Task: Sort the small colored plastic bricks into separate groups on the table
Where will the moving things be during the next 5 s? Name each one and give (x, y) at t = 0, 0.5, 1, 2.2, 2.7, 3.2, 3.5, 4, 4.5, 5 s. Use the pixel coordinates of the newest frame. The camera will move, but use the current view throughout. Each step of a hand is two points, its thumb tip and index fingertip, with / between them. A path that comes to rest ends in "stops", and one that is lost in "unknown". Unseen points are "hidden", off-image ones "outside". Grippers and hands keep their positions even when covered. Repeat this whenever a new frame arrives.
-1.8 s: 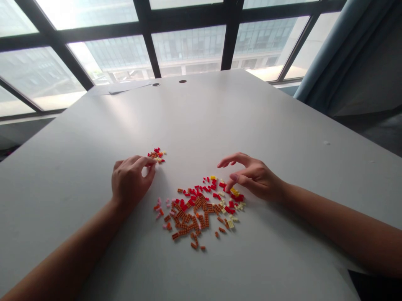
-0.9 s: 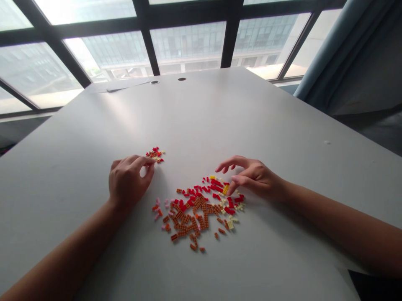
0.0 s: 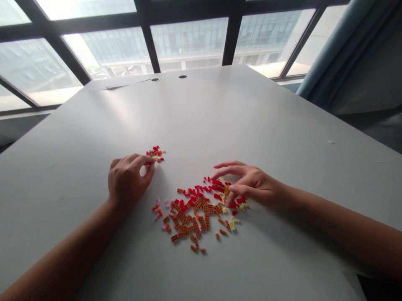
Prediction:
right hand: (230, 187)/(225, 206) (230, 180)/(225, 201) (232, 166)/(224, 182) (227, 172)/(214, 171) (229, 175)/(214, 175) (231, 173)/(217, 177) (230, 176)/(217, 181) (232, 180)/(217, 182) (235, 189)/(216, 186) (231, 218)/(208, 189)

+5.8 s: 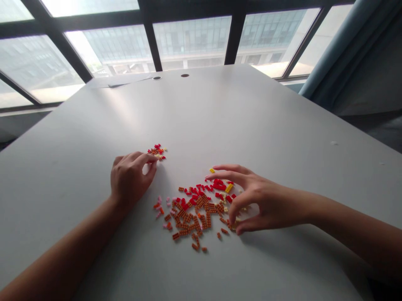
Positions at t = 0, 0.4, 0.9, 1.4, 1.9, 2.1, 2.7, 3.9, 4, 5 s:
wide pale yellow brick: (236, 227) hidden hidden hidden hidden hidden (244, 232) stops
right hand: (235, 231)/(233, 225) (232, 225)/(233, 220) (231, 225)/(236, 221) (232, 224)/(236, 219) (231, 222)/(235, 217) (231, 222)/(235, 217) (226, 205)/(228, 204) (212, 191)/(211, 191) (212, 192)/(212, 192) (216, 191)/(215, 193)

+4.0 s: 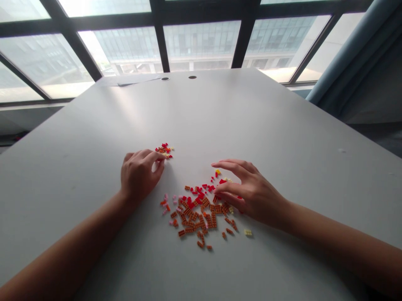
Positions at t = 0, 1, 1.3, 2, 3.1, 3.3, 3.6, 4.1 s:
left hand: (161, 159)/(164, 160) (161, 159)/(163, 160) (161, 159)/(163, 160) (161, 159)/(163, 161) (178, 169)/(181, 170) (183, 177)/(187, 177) (178, 242)/(175, 198) (180, 210)/(190, 198)
right hand: (218, 192)/(218, 192) (222, 192)/(221, 194) (224, 188)/(221, 191) (224, 186)/(220, 187) (244, 190)/(233, 174) (228, 185)/(220, 165) (210, 182)/(198, 176) (222, 196)/(211, 197)

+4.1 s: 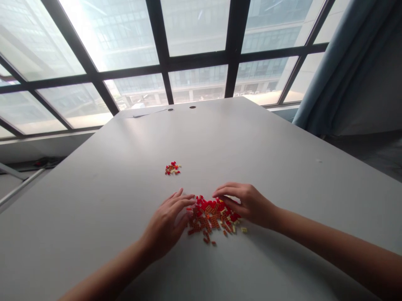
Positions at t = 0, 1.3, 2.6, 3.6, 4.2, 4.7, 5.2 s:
left hand: (189, 214)/(196, 204) (191, 203)/(193, 198) (184, 194)/(187, 189) (183, 193)/(185, 195) stops
right hand: (220, 200)/(212, 201) (221, 203)/(214, 203) (217, 204)/(220, 207) (192, 164)/(190, 162) (234, 210)/(237, 216) (236, 194)/(234, 200) (237, 189)/(227, 194)

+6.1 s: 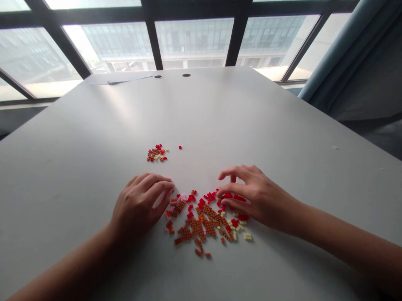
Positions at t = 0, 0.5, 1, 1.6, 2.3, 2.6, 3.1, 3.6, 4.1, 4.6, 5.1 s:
right hand: (224, 197)/(221, 196) (222, 197)/(223, 201) (237, 180)/(229, 182) (239, 183)/(230, 184) (241, 194)/(235, 192) (242, 190)/(236, 191) (241, 190)/(236, 188) (238, 198)/(236, 197) (253, 216)/(250, 214) (244, 205)/(242, 209) (201, 162)/(204, 162)

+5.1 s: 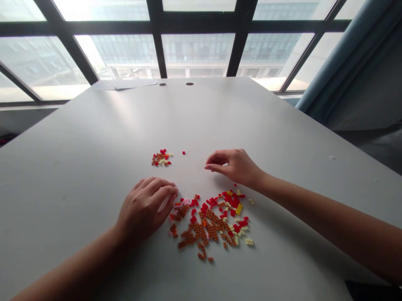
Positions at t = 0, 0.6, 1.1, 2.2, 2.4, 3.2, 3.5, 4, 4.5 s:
small red brick: (207, 166) (185, 155) stops
right hand: (204, 168)/(207, 168) (185, 149)/(184, 151) (212, 199)/(214, 204) (229, 215)/(235, 227) (227, 215)/(238, 229) (191, 160)/(187, 163) (213, 162)/(208, 162) (243, 194)/(236, 192) (221, 205)/(213, 207)

